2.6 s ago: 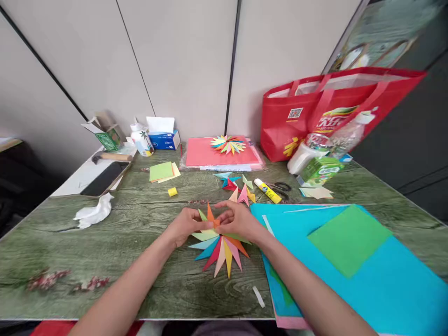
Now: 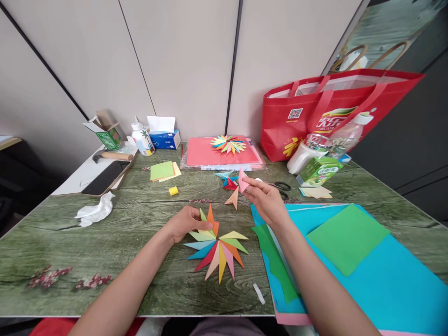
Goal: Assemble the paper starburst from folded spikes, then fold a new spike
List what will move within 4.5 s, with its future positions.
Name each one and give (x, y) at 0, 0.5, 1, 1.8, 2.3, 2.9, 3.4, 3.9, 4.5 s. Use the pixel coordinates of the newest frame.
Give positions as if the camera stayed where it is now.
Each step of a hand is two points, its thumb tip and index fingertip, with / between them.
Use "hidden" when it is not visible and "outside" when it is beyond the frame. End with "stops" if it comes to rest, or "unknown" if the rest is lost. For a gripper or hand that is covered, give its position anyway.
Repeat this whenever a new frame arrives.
pink folded paper spike: (242, 182) (220, 205) (222, 209) (217, 214) stops
right hand: (247, 186)/(242, 180) (221, 208)/(222, 210) (222, 214)/(222, 214) (217, 226)/(220, 212) (214, 227)/(214, 218) stops

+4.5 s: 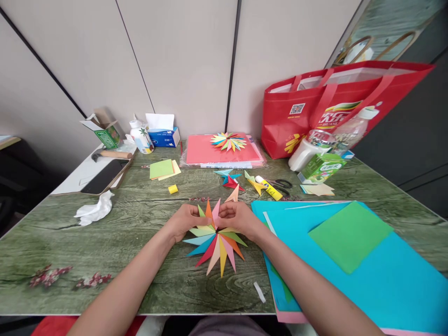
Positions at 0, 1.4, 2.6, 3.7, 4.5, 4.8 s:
yellow glue stick: (270, 189) (270, 189) (270, 189) (267, 185) (233, 210) (235, 207)
left hand: (215, 225)/(210, 222) (215, 229)/(212, 217) (217, 223)/(211, 213) stops
right hand: (214, 225)/(216, 217) (213, 225)/(217, 216) (214, 231)/(213, 209) (274, 191)/(271, 183) (230, 213)/(227, 209) (232, 210)/(229, 205)

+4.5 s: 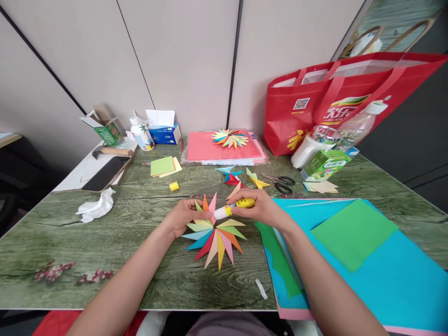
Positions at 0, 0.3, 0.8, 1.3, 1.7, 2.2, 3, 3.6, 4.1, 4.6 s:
yellow glue stick: (234, 207) (236, 205) (235, 206) (239, 201) (238, 204) (235, 209) (236, 205) (283, 175) (275, 183) (275, 184)
right hand: (232, 210)/(228, 206) (234, 207)/(230, 203) (232, 210)/(228, 205) (235, 206)/(231, 201) (234, 208)/(231, 203) (231, 213)/(228, 208) (232, 208)/(229, 204) (282, 174)/(288, 171) (273, 181)/(278, 181) (257, 185)/(249, 184)

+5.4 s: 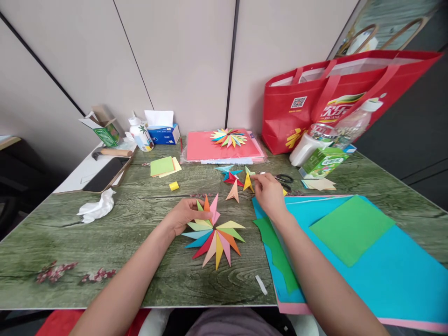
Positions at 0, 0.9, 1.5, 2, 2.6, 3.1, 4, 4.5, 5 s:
yellow folded paper spike: (248, 183) (229, 190) (224, 203) (223, 205) stops
right hand: (256, 181)/(250, 177) (230, 197)/(231, 190) (223, 209)/(222, 204) (222, 211)/(220, 206) (218, 213)/(225, 210) (217, 219)/(219, 208) (216, 219)/(218, 205) (217, 219)/(219, 205) (215, 219)/(218, 209)

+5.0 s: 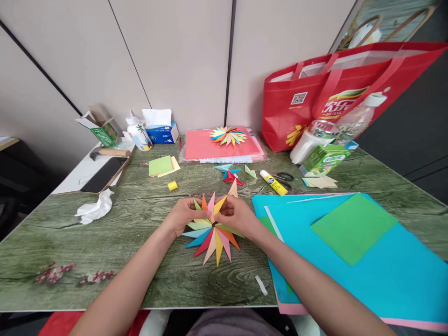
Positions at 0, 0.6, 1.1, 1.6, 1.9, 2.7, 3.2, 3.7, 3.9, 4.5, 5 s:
pink folded paper spike: (211, 204) (212, 204) (210, 206) (212, 205) (211, 207) (209, 206) (206, 208) (202, 213) (201, 214) hidden hidden
yellow folded paper spike: (218, 207) (219, 207) (218, 207) (219, 207) (219, 207) (214, 209) (212, 208) (207, 210) (206, 210) stops
left hand: (213, 217)/(210, 209) (213, 218)/(209, 210) (212, 219)/(207, 211) (213, 218)/(209, 210) (209, 206)/(206, 201) (200, 201)/(197, 201) (198, 199)/(195, 208) (200, 200)/(192, 216) (200, 201)/(192, 217) (209, 219)/(207, 215) (207, 218)/(209, 213)
right hand: (214, 219)/(217, 209) (210, 222)/(215, 202) (210, 222)/(215, 198) (211, 222)/(216, 193) (213, 218)/(217, 192) (214, 231)/(220, 218) (226, 231)/(225, 226) (234, 240)/(229, 227) (234, 221)/(233, 219) (228, 257)/(219, 234) (221, 260)/(214, 238)

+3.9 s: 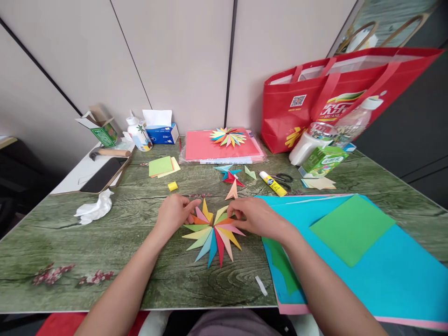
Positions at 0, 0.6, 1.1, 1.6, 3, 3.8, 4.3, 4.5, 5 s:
left hand: (201, 201)/(192, 218) (209, 220)/(207, 215) (207, 218)/(209, 214) (204, 220)/(208, 215) (201, 225)/(203, 224) (202, 225)/(202, 222) (198, 189)/(195, 197) (202, 196)/(197, 204) (195, 216)/(191, 204)
right hand: (234, 221)/(233, 219) (228, 257)/(220, 234) (221, 260)/(214, 238) (217, 259)/(211, 236) (215, 261)/(203, 232) (216, 260)/(200, 229) (228, 199)/(226, 203) (222, 205)/(223, 208) (218, 246)/(212, 228)

